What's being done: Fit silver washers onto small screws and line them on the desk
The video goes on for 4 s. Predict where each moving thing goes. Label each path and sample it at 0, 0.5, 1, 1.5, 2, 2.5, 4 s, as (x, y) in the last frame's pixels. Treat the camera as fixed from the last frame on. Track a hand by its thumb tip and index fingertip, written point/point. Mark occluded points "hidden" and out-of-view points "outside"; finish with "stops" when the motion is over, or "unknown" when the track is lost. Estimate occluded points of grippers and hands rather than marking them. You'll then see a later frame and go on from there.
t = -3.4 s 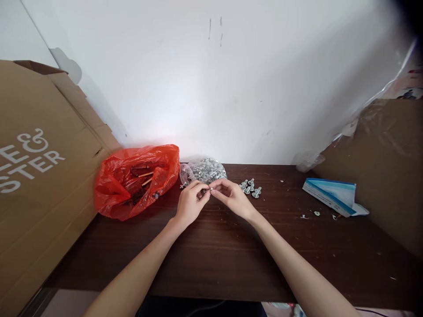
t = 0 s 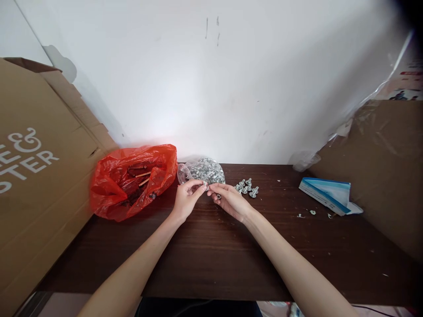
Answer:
large silver washer: (205, 187) (205, 187) (204, 188) (203, 189) (205, 196) (206, 203) (206, 203)
left hand: (207, 187)/(207, 184) (208, 189)/(207, 184) (209, 192)/(208, 183) (203, 195)/(206, 186) (208, 200)/(211, 188) (209, 194)/(213, 192) (198, 198)/(196, 201)
right hand: (210, 187)/(208, 190) (208, 192)/(207, 188) (209, 188)/(209, 189) (215, 184)/(214, 185) (218, 182)/(218, 183) (209, 190)/(213, 195) (239, 193)/(237, 193)

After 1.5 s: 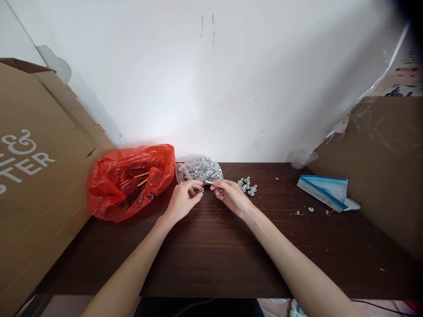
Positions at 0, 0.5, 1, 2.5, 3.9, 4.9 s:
large silver washer: (202, 188) (203, 195) (204, 202) stops
left hand: (202, 194)/(204, 185) (207, 200)/(209, 187) (207, 193)/(211, 191) (196, 197)/(195, 201) (190, 198)/(192, 198) (194, 190)/(193, 192)
right hand: (213, 183)/(212, 185) (216, 182)/(217, 183) (208, 189)/(211, 194) (237, 192)/(236, 191) (220, 197)/(217, 199) (230, 186)/(229, 188)

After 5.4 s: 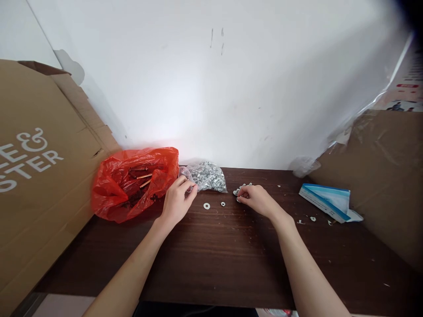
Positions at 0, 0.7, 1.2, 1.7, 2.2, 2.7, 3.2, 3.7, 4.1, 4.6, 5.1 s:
small silver screw: (239, 197) (211, 192) (210, 193) (208, 197) stops
left hand: (196, 187)/(197, 190) (209, 196)/(210, 191) (209, 196)/(209, 195) (201, 190)/(198, 204) stops
right hand: (239, 197)/(238, 198) (216, 192)/(214, 191) (212, 193)/(210, 191) (207, 200)/(206, 197) stops

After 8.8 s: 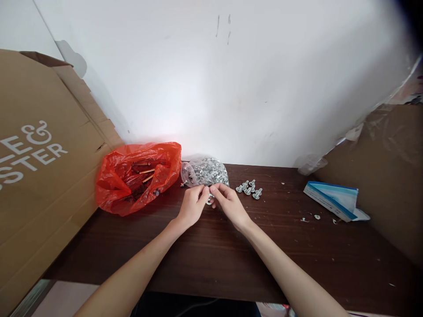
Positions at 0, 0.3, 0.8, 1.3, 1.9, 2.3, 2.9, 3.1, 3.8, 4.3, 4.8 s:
right hand: (210, 187)/(210, 194) (207, 193)/(211, 195) (211, 189)/(211, 190) (210, 192)/(209, 192) (211, 190)/(210, 190) (210, 193)/(209, 192) (212, 186)/(213, 201) (210, 192)/(212, 191) (212, 194)/(212, 187) (213, 192)/(216, 184) (211, 197)/(210, 195)

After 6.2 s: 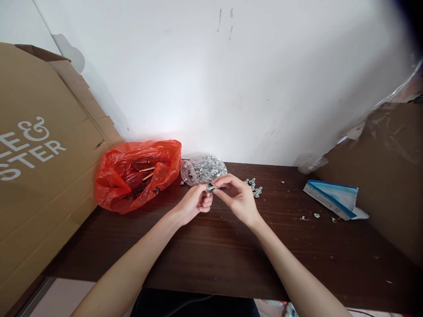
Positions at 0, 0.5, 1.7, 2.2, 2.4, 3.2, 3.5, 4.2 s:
small silver screw: (210, 188) (210, 188) (207, 187) (208, 186) (213, 187) (196, 173) stops
left hand: (211, 187)/(208, 195) (208, 179)/(210, 194) (207, 182)/(204, 193) (208, 180)/(206, 192) (213, 183)/(210, 193) (199, 173)/(199, 171) (198, 176)/(197, 173) (198, 175)/(199, 176)
right hand: (216, 190)/(217, 187) (216, 189)/(216, 189) (220, 186)/(221, 186) (213, 187)/(211, 184) (208, 191)/(209, 186) (212, 202)/(209, 199) stops

